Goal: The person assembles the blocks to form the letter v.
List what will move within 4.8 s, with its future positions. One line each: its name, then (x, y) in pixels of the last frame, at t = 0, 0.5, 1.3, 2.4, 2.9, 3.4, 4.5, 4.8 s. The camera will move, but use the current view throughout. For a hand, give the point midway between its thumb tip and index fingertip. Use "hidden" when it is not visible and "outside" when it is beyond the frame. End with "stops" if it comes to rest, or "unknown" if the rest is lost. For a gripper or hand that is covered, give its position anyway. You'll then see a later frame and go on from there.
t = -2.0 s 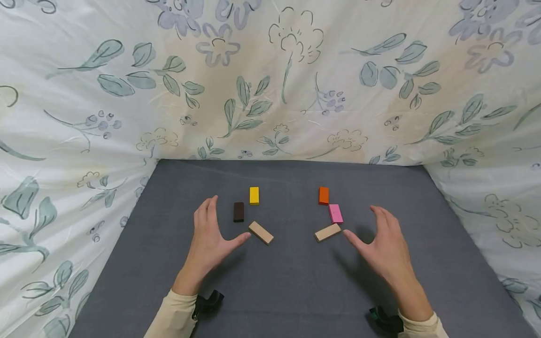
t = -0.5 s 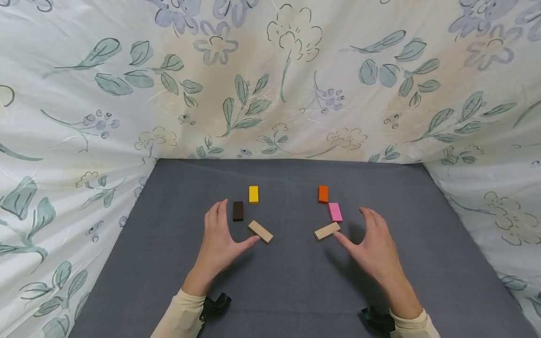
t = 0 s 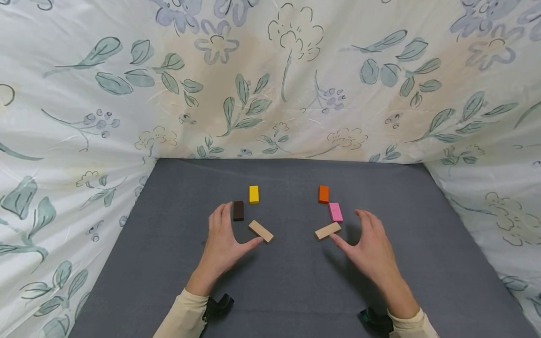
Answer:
left hand: (247, 221) (250, 224) (255, 228) (259, 231) stops
right hand: (347, 225) (343, 228) (337, 230) (334, 233) stops

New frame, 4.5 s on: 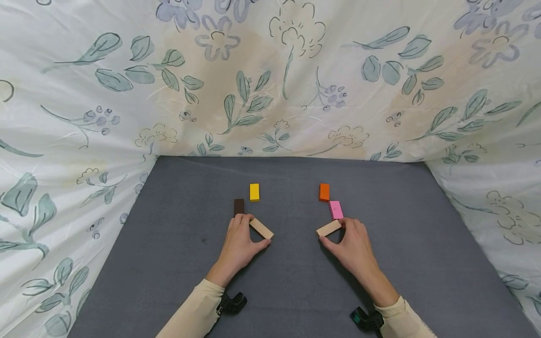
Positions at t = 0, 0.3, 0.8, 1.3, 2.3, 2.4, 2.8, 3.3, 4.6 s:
light wooden block: (262, 228) (262, 228) (264, 229) (265, 230) (272, 232) (273, 232) (274, 232) (277, 234) (279, 236)
light wooden block: (329, 228) (328, 228) (328, 229) (324, 230) (315, 231) (314, 231) (308, 233) (304, 235) (299, 237)
left hand: (263, 230) (263, 230) (265, 231) (267, 232) (273, 233) (274, 233) (276, 233) (279, 235) (282, 237)
right hand: (334, 231) (334, 231) (334, 233) (330, 233) (319, 235) (318, 235) (313, 236) (308, 238) (303, 241)

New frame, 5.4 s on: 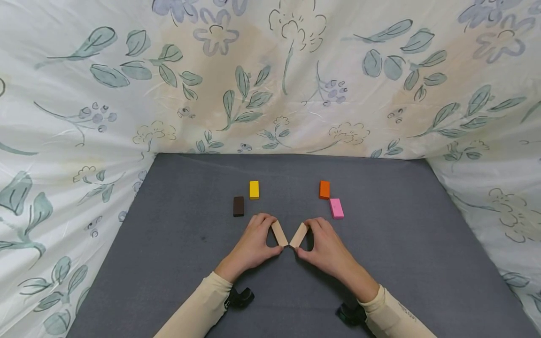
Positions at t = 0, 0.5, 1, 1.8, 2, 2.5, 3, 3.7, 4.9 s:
left hand: (282, 234) (282, 234) (282, 234) (299, 250) (299, 255) (302, 261) (303, 262) stops
right hand: (302, 239) (303, 238) (303, 238) (305, 237) (305, 238) (306, 238) (307, 236) (320, 224) (340, 212)

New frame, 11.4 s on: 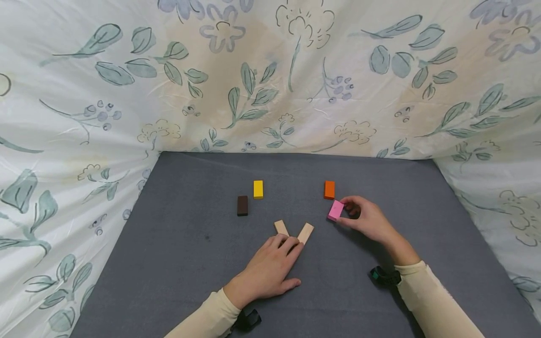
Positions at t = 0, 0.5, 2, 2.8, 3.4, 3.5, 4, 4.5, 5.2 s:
pink block: (336, 210) (333, 211) (326, 212) (323, 212) (320, 213) (319, 213) (316, 214) stops
right hand: (341, 212) (338, 212) (333, 212) (329, 212) (326, 214) (325, 214) (322, 215) stops

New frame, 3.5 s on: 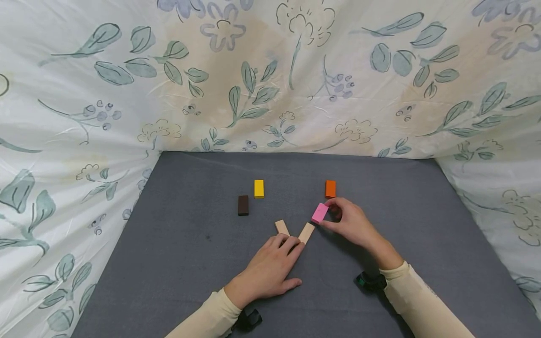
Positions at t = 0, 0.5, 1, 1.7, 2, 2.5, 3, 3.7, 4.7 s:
right hand: (326, 214) (322, 215) (321, 216) (321, 219) (321, 219) (320, 219) (321, 217) (320, 215) (334, 202)

